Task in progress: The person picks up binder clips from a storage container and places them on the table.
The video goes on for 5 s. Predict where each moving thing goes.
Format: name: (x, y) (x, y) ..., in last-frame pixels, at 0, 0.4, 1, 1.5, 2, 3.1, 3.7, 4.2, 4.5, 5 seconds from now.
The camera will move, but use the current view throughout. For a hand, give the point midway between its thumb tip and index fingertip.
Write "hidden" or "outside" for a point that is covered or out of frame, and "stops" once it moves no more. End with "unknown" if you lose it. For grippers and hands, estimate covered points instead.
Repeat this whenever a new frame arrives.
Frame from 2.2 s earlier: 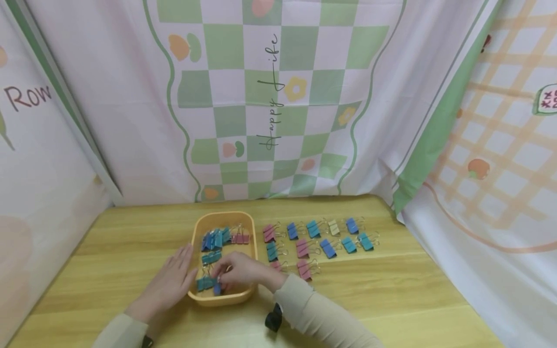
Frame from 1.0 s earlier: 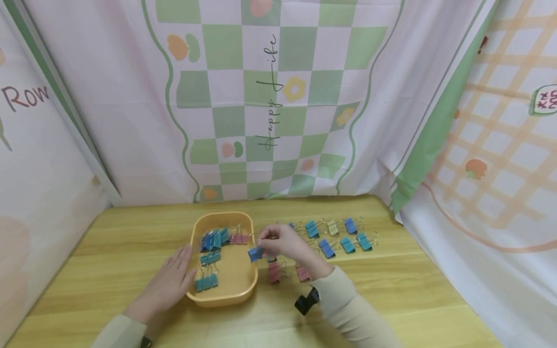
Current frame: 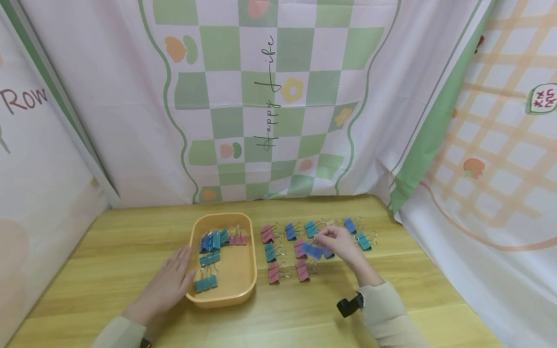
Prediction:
blue binder clip: (312, 251) (323, 257) (325, 267) stops
right hand: (327, 238) (340, 245) (345, 254) (347, 254) (349, 228) (249, 222) (224, 251) (221, 261) (222, 260) (228, 254)

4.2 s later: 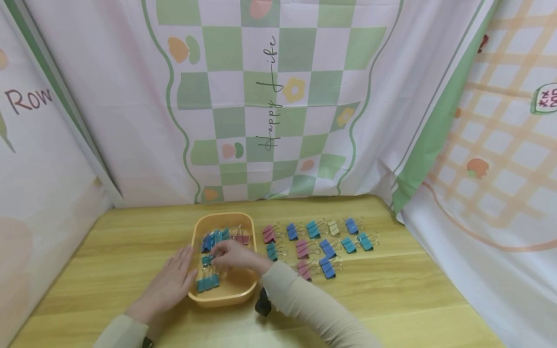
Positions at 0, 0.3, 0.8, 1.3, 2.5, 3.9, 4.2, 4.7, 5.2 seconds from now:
teal binder clip: (208, 260) (209, 262) (216, 261) (225, 251) (291, 231) (348, 258) (348, 263) stops
right hand: (223, 261) (223, 260) (229, 254) (245, 243) (313, 220) (370, 246) (369, 251) (369, 247) (364, 221)

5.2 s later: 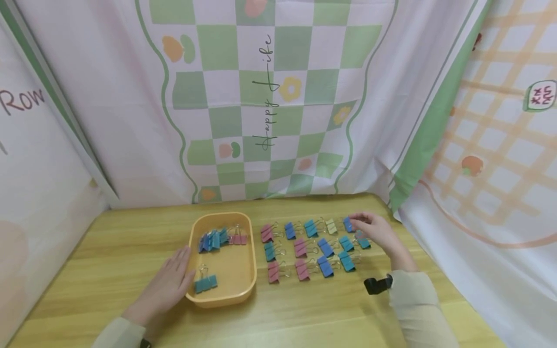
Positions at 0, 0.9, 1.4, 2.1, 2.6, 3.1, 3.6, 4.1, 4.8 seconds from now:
teal binder clip: (205, 284) (205, 284) (205, 284) (205, 284) (205, 284) (205, 288) (212, 289) (220, 279) (255, 254)
right hand: (361, 219) (295, 208) (260, 223) (225, 258) (216, 267) (215, 275) (221, 277) (230, 265) (270, 239)

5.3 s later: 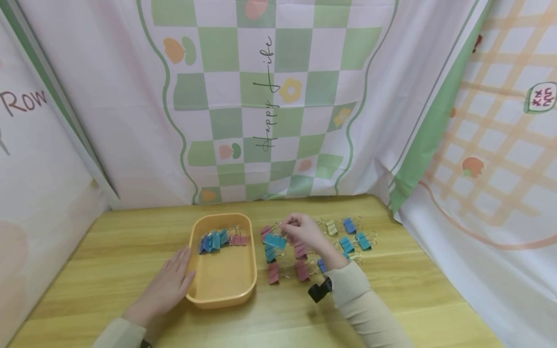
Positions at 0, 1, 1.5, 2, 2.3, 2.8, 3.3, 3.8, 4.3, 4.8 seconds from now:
teal binder clip: (275, 242) (324, 227) (346, 236) (366, 247) (369, 255) (370, 259) stops
right hand: (293, 228) (343, 216) (369, 226) (388, 238) (392, 247) (392, 252) (398, 232) (367, 199) (316, 193) (274, 206)

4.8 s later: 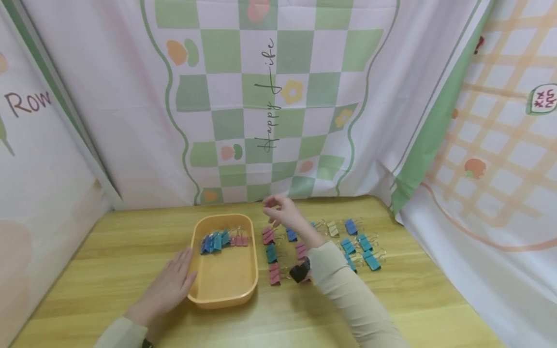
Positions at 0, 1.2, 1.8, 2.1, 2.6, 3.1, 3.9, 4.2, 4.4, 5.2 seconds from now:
pink binder clip: (239, 242) (239, 242) (239, 242) (238, 243) (242, 234) (255, 227) (274, 252) (274, 272) (276, 285) (280, 298)
right hand: (275, 207) (246, 227) (246, 234) (248, 233) (252, 222) (266, 212) (286, 239) (287, 257) (289, 271) (296, 284)

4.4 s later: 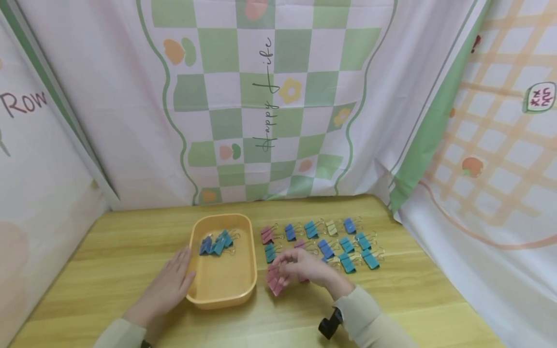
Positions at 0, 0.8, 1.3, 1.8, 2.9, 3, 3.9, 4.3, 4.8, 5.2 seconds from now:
pink binder clip: (275, 284) (279, 297) stops
right hand: (287, 270) (295, 283) (298, 282) (299, 255) (252, 231) (248, 233) (233, 244) (231, 245) (233, 244) (237, 239)

